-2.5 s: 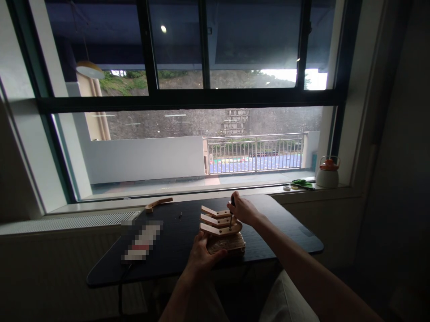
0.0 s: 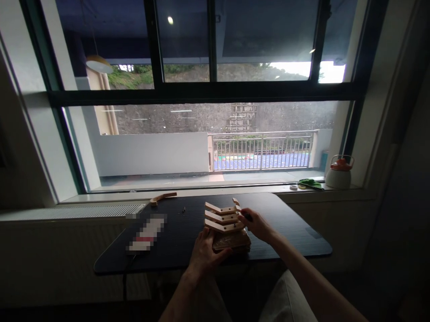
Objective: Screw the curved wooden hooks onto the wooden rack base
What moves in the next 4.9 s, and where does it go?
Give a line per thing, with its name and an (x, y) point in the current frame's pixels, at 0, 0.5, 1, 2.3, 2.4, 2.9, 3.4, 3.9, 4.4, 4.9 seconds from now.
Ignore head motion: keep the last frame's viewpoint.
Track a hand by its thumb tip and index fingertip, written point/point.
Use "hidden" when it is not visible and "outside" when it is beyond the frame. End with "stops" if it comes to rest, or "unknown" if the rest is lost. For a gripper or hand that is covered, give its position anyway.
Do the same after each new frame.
black-handled screwdriver: (245, 216) (245, 217) (246, 219) (238, 203) (235, 205) (235, 208) stops
left hand: (230, 250)/(221, 229) (231, 249)/(223, 230) (230, 249)/(221, 230) (239, 239)/(236, 231) stops
right hand: (240, 216)/(240, 215) (240, 217)/(238, 214) (241, 217)/(239, 213) (230, 195)/(234, 198) (229, 196)/(233, 199) (228, 199)/(233, 202) (226, 201)/(230, 203) (228, 200)/(229, 201) (229, 205)/(228, 205) (233, 207)/(230, 205)

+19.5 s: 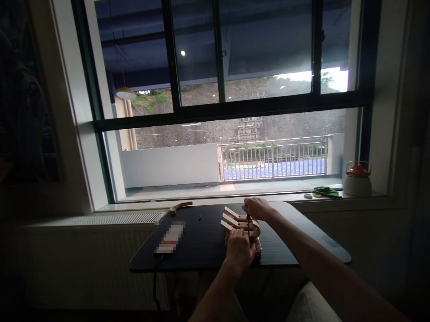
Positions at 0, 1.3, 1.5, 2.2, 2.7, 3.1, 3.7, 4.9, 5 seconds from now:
left hand: (254, 244)/(250, 236) (253, 244)/(251, 236) (253, 244)/(251, 235) (254, 243)/(251, 235) (253, 243)/(250, 235) (253, 243)/(251, 236) (253, 244)/(250, 234) (242, 236)/(247, 234) (244, 237)/(248, 234)

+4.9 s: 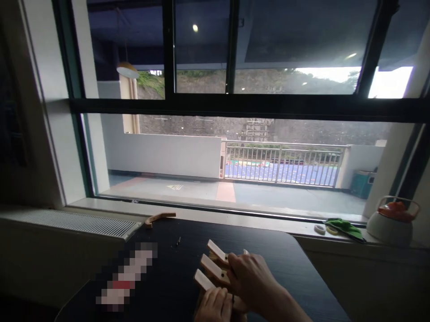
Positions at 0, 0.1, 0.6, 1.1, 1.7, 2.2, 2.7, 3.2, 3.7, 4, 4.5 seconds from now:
wooden rack base with curved hooks: (222, 284) (222, 280) (226, 284) (224, 296) (225, 296) (223, 298) (223, 299) (223, 301) stops
left hand: (223, 299)/(230, 294) (225, 301)/(232, 296) (225, 302)/(233, 293) outside/(234, 301) outside/(235, 304) outside/(235, 306) outside/(236, 308) outside/(239, 313) outside/(239, 313) stops
right hand: (232, 267)/(232, 271) (231, 266)/(231, 269) (228, 261)/(229, 267) (223, 265)/(227, 266) (232, 272)/(234, 269) (228, 269)/(231, 266) (229, 269)/(233, 266) (233, 273)/(236, 270) (231, 274)/(235, 268) (231, 275)/(234, 271) (225, 274)/(230, 269)

